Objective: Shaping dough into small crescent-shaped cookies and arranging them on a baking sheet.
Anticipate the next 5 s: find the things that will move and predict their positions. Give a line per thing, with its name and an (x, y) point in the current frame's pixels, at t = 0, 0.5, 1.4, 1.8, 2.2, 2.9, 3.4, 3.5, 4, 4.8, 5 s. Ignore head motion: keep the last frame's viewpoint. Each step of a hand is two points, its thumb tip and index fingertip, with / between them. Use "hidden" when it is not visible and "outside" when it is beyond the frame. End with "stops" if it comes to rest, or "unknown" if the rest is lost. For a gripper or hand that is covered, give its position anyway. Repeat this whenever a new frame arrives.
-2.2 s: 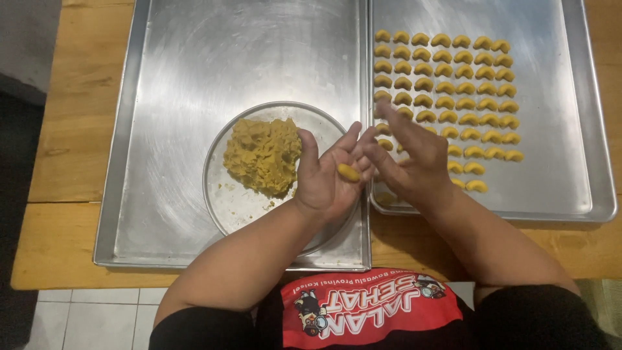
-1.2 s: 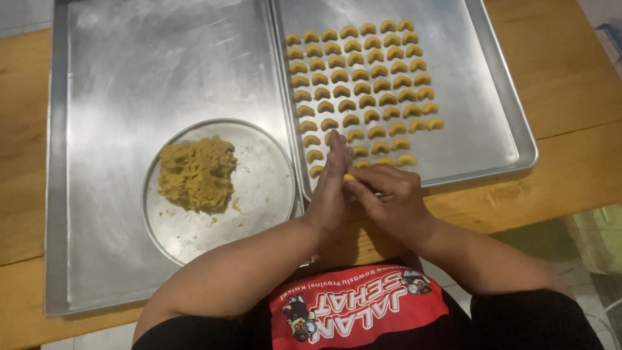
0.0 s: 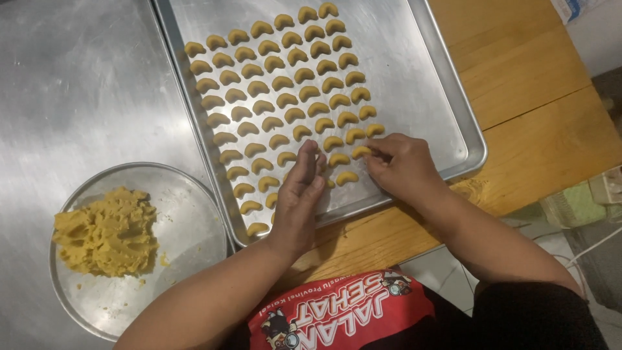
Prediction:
small yellow dough piece: hidden hidden hidden hidden (144, 199) (116, 251) (86, 255) (81, 266) hidden hidden hidden
left hand: (320, 182)/(306, 144) (323, 183)/(305, 146) (48, 237)/(49, 208) (23, 244)/(39, 210) (30, 240)/(55, 207) (72, 222)/(123, 191) outside/(78, 188) outside/(70, 193) (30, 259)/(114, 208) (110, 234)/(170, 210) (136, 310)/(147, 218)
right hand: (366, 156)/(367, 143) (371, 154)/(369, 144) (171, 232)/(154, 228) (137, 223)/(95, 210) (150, 216)/(154, 209) (113, 255)/(108, 247) (117, 200)/(108, 189) (97, 210)/(92, 182) (122, 304)/(94, 207) (193, 330)/(137, 247) (181, 276)/(156, 186)

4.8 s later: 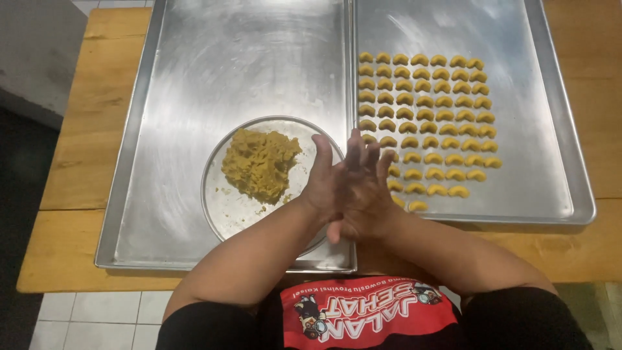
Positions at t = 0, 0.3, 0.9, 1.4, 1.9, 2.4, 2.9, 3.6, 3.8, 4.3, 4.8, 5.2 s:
left hand: (306, 148)/(371, 142) (317, 204)/(356, 140) (303, 144)/(360, 129) (295, 141)/(369, 128) (296, 142)/(367, 133) (296, 139)/(369, 126) (294, 137)/(370, 130) (311, 157)/(356, 129) (308, 167)/(354, 130) (306, 151)/(367, 124) (308, 151)/(356, 127) (309, 148)/(367, 135)
right hand: (330, 247)/(336, 159) (338, 201)/(363, 123) (330, 227)/(355, 141) (337, 218)/(360, 131) (334, 212)/(363, 126) (334, 203)/(366, 119) (354, 195)/(365, 113) (339, 201)/(375, 116) (331, 203)/(362, 123) (336, 210)/(363, 125) (339, 200)/(372, 119) (330, 226)/(353, 140)

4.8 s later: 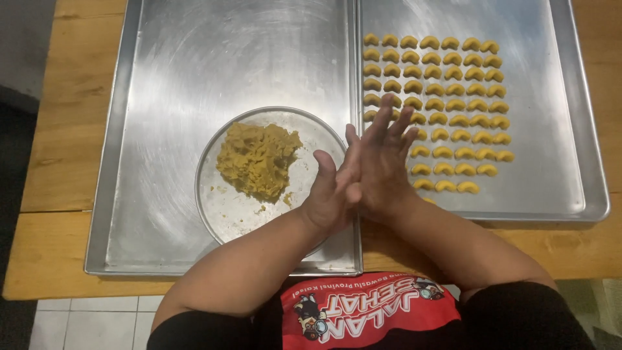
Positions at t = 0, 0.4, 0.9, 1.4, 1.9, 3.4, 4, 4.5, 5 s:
small yellow dough piece: (350, 192) (349, 195) (347, 197) (348, 191) (346, 176) (417, 203) (510, 173) (504, 172) (505, 171)
left hand: (314, 154)/(363, 121) (313, 147)/(375, 129) (317, 145)/(373, 123) (313, 142)/(382, 122) (293, 139)/(356, 126) (416, 175)/(407, 143) (526, 177)/(488, 138) (514, 179)/(478, 138) (504, 183)/(473, 143)
right hand: (345, 203)/(383, 113) (335, 231)/(362, 137) (338, 230)/(362, 135) (341, 196)/(381, 107) (352, 182)/(356, 156) (425, 207)/(420, 192) (515, 177)/(517, 165) (509, 175)/(514, 165) (505, 176)/(510, 165)

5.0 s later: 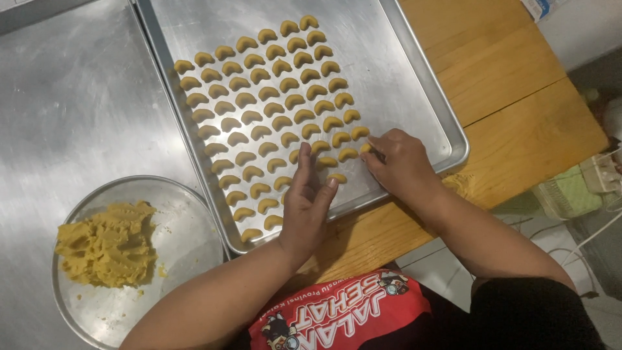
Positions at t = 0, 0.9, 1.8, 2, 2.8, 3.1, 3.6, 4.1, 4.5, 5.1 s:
small yellow dough piece: hidden hidden hidden hidden (122, 265) (87, 272) (73, 292) (108, 295) hidden hidden
left hand: (334, 184)/(303, 146) (192, 222)/(190, 196) (61, 263)/(76, 237) (65, 252)/(81, 228) (59, 245)/(115, 207) (8, 265)/(71, 217) outside/(52, 222) (25, 292)/(103, 218) (38, 250)/(111, 198) (31, 259)/(138, 180)
right hand: (366, 154)/(370, 139) (250, 217)/(236, 212) (130, 219)/(153, 211) (133, 225)/(151, 214) (128, 290)/(82, 293) (136, 226)/(132, 217) (141, 211)/(142, 204) (110, 303)/(101, 288) outside/(24, 298) (125, 268)/(114, 172)

